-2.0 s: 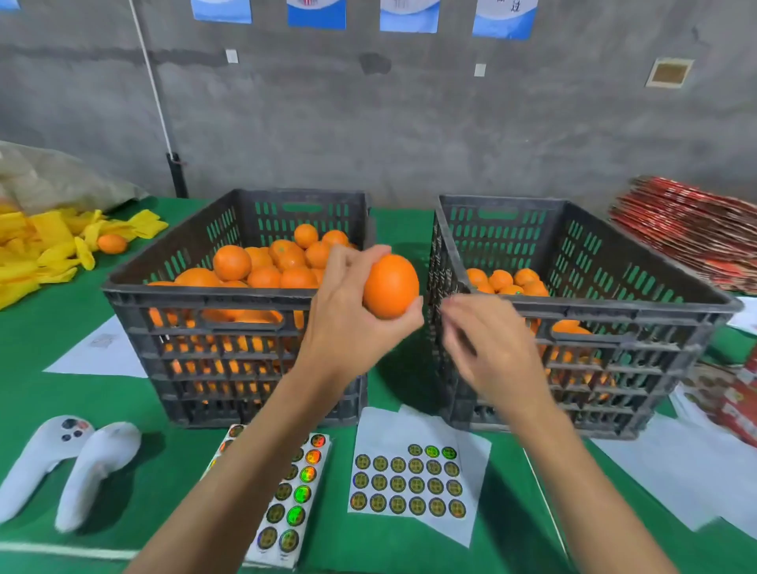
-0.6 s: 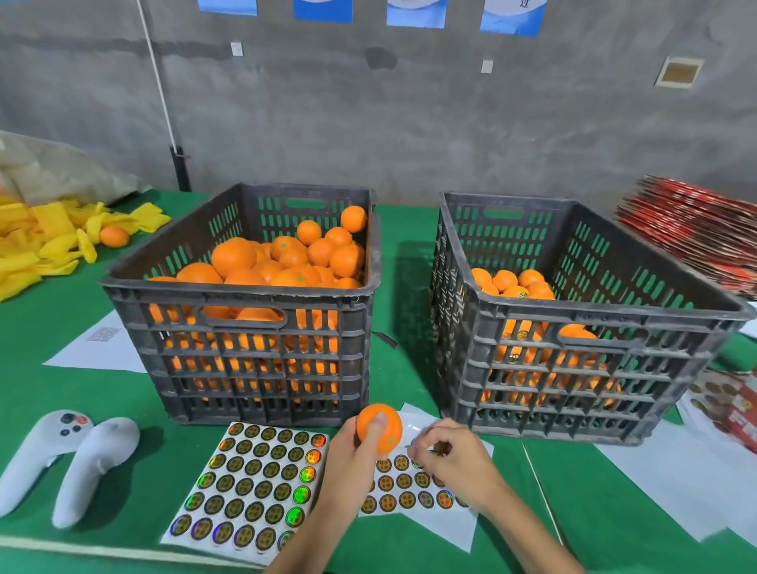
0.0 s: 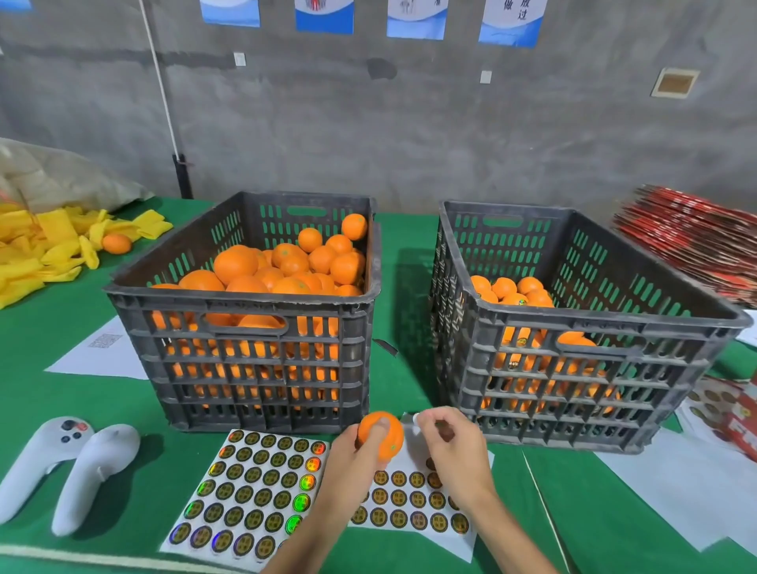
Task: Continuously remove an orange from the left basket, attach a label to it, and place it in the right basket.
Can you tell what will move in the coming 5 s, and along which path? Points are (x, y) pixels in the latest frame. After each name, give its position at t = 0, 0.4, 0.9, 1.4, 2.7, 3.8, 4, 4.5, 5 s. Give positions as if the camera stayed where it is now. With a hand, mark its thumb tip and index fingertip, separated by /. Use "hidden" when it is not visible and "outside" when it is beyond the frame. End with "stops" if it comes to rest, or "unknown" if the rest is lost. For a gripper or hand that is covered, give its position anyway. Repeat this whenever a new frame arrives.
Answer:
orange: (380, 434) (394, 367) (482, 238) (492, 273) hidden hidden hidden hidden hidden
orange: hidden hidden hidden hidden (388, 439) (389, 419) (392, 368) (500, 249) hidden
round holographic sticker: (437, 465) (437, 465) (437, 465) (437, 465) (437, 465) (414, 395) hidden hidden hidden
left hand: (386, 416)/(385, 426) (402, 352)/(412, 367) (374, 220)/(387, 235) (301, 300)/(291, 272) (390, 436)/(383, 450) (393, 411)/(392, 422) (396, 359)/(399, 370) (354, 219)/(364, 216) (322, 286)/(339, 258)
right hand: (422, 415)/(415, 422) (403, 383)/(410, 349) (474, 259)/(505, 213) (502, 270)/(526, 218) (421, 471)/(433, 444) (417, 401)/(412, 398) (414, 371)/(409, 346) (486, 260)/(520, 226) (521, 264)/(519, 259)

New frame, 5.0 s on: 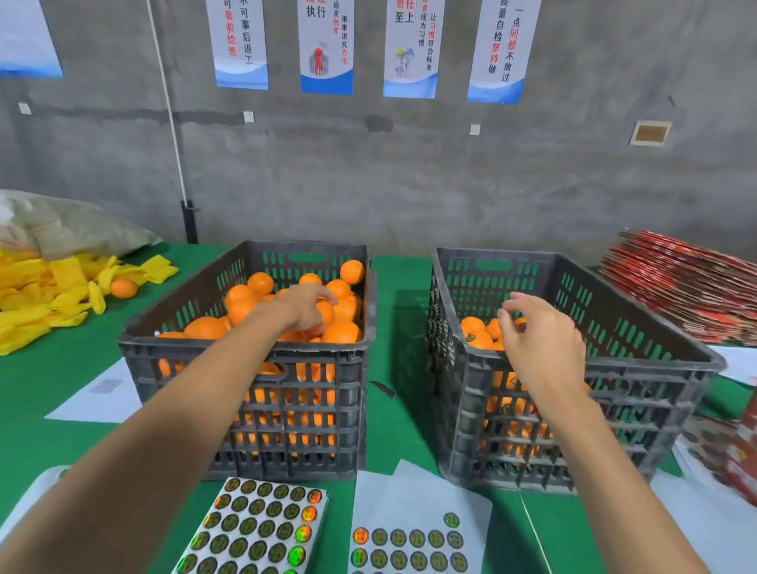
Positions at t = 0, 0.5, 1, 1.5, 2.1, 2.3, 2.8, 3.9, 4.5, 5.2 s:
orange: (317, 315) (399, 358) (402, 475) (400, 479) (393, 481) (395, 480) (390, 395) hidden hidden hidden
orange: hidden hidden hidden (311, 317) (311, 317) (311, 317) (311, 317) (309, 320) (412, 399) (384, 478)
round holographic sticker: (451, 520) (451, 520) (451, 520) (451, 520) (456, 492) (458, 483) hidden hidden hidden hidden
left hand: (320, 330)/(336, 303) (413, 380)/(398, 330) (411, 474)/(393, 454) (408, 477)/(388, 456) (399, 479)/(379, 457) (402, 476)/(384, 454) (394, 385)/(386, 373) (323, 329)/(335, 295) (425, 432)/(435, 381) (399, 484)/(389, 448)
right hand: (506, 310)/(504, 304) (434, 394)/(434, 384) (431, 521)/(446, 501) (432, 526)/(448, 515) (445, 511)/(441, 521) (462, 480)/(455, 490) (414, 382)/(409, 378) (508, 325)/(502, 311) (426, 428)/(424, 410) (401, 556)/(401, 529)

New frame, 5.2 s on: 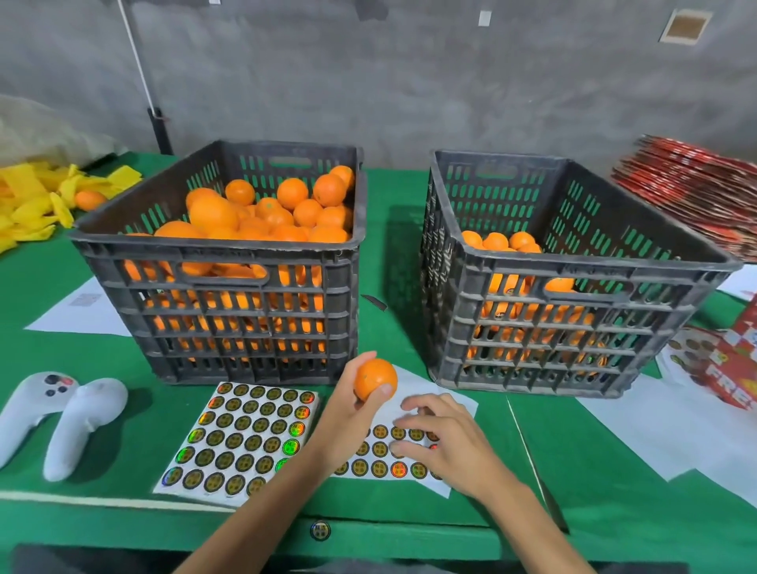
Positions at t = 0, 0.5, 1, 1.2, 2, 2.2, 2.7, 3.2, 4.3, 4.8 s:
orange: (375, 380) (379, 384) (379, 343) (386, 296) hidden hidden hidden hidden hidden hidden
orange: hidden hidden (332, 200) (332, 200) (339, 208) (339, 198) (392, 275) (364, 381) (359, 389) (393, 319)
round holographic sticker: (380, 431) (380, 431) (380, 431) (380, 431) (380, 431) (380, 431) (380, 431) (380, 431) (357, 426) hidden
left hand: (390, 385)/(380, 353) (394, 390)/(385, 357) (391, 344)/(382, 315) (394, 289)/(385, 268) (343, 222)/(354, 187) (349, 207)/(344, 171) (389, 282)/(376, 240) (377, 373)/(364, 360) (366, 382)/(355, 363) (397, 306)/(400, 301)
right hand: (391, 446)/(392, 424) (396, 426)/(394, 429) (405, 342)/(401, 337) (395, 323)/(409, 280) (519, 233)/(514, 206) (500, 232)/(494, 208) (398, 315)/(426, 262) (372, 447)/(372, 416) (389, 418)/(383, 425) (426, 316)/(416, 303)

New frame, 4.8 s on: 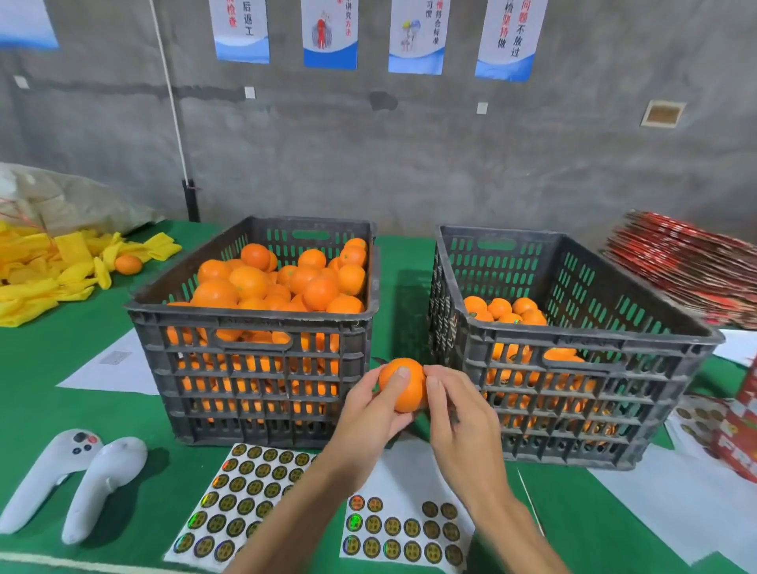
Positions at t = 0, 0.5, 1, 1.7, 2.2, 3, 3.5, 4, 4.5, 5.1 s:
orange: (402, 385) (502, 268) (500, 313) (500, 313) hidden hidden hidden hidden hidden hidden
orange: (321, 292) (321, 291) (322, 290) (384, 331) (359, 454) (349, 459) (345, 456) (346, 463) (372, 399) (478, 261)
partly used sticker sheet: (403, 511) (403, 511) (403, 511) (403, 511) (403, 511) (386, 526) (385, 523) (392, 518) (404, 462) (404, 462)
left hand: (406, 373)/(409, 368) (386, 246)/(395, 234) (320, 300)/(342, 281) (391, 342)/(375, 303) (374, 449)/(360, 432) (356, 461)/(347, 436) (350, 458)/(340, 435) (354, 461)/(342, 438) (381, 394)/(375, 375) (381, 256)/(387, 252)
right hand: (433, 383)/(424, 371) (487, 287)/(517, 248) (525, 288)/(522, 268) (400, 350)/(408, 314) (377, 481)/(374, 448) (370, 516)/(370, 499) (368, 518)/(371, 507) (378, 496)/(377, 505) (400, 391)/(394, 387) (465, 287)/(495, 242)

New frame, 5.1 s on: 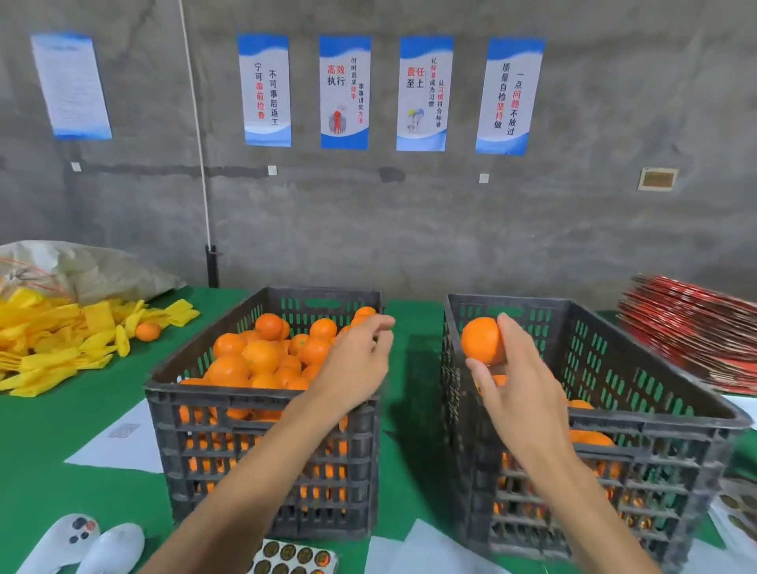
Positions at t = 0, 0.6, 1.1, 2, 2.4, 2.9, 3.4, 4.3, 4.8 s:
orange: (354, 373) (356, 365) (381, 420) (341, 554) (334, 571) outside (335, 573) outside outside
partly used sticker sheet: (414, 559) (414, 559) (414, 559) outside stops
left hand: (389, 332)/(395, 327) (371, 375)/(363, 342) (383, 421)/(376, 381) (342, 536)/(335, 526) (338, 550)/(330, 538) (339, 556)/(330, 540) (336, 555)/(327, 539) (337, 560)/(327, 541) (335, 566)/(325, 546)
right hand: (473, 364)/(500, 319) (503, 357)/(508, 336) (388, 447)/(404, 391) outside outside outside outside outside outside

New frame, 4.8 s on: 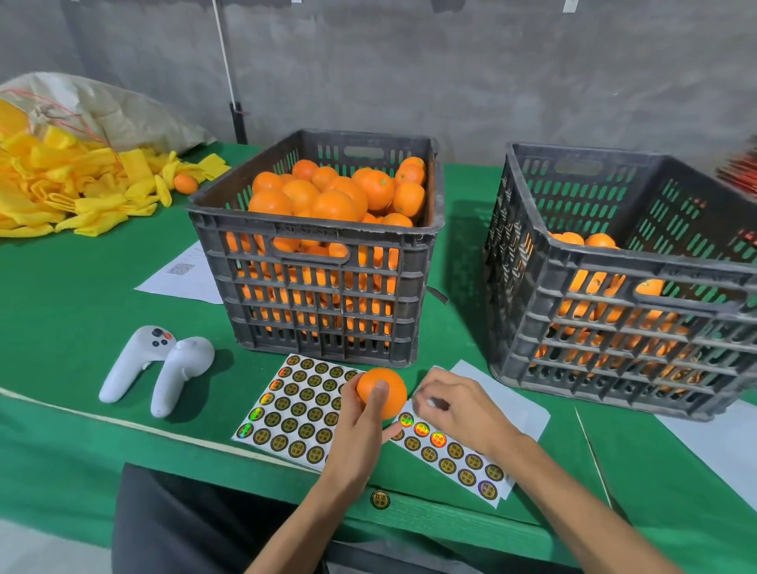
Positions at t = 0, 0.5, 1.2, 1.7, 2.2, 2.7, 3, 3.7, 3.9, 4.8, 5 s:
orange: (381, 393) (404, 364) (609, 179) hidden hidden hidden hidden hidden hidden hidden hidden
orange: hidden hidden hidden (350, 197) (430, 242) (407, 357) (393, 374) (391, 374) (395, 376) (405, 382) (409, 371)
partly used sticker sheet: (452, 444) (470, 433) (470, 433) (470, 433) (470, 433) (470, 433) (458, 445) stops
round holographic sticker: hidden hidden hidden hidden hidden hidden hidden hidden hidden (432, 380) (430, 352)
left hand: (383, 380)/(372, 367) (411, 352)/(407, 343) (421, 170)/(417, 150) (363, 210)/(350, 175) (438, 245)/(415, 203) (425, 364)/(399, 328) (407, 372)/(384, 355) (398, 373)/(382, 356) (402, 378)/(386, 357) (412, 381)/(397, 359) (414, 363)/(402, 348)
right hand: (417, 398)/(421, 412) (433, 360)/(425, 345) (593, 201)/(635, 150) (533, 200)/(532, 181) (435, 285)/(465, 217) (421, 389)/(429, 352) (405, 432)/(405, 401) (420, 401)/(416, 401) (420, 405)/(425, 407) (437, 380)/(435, 395) (436, 352)/(430, 357)

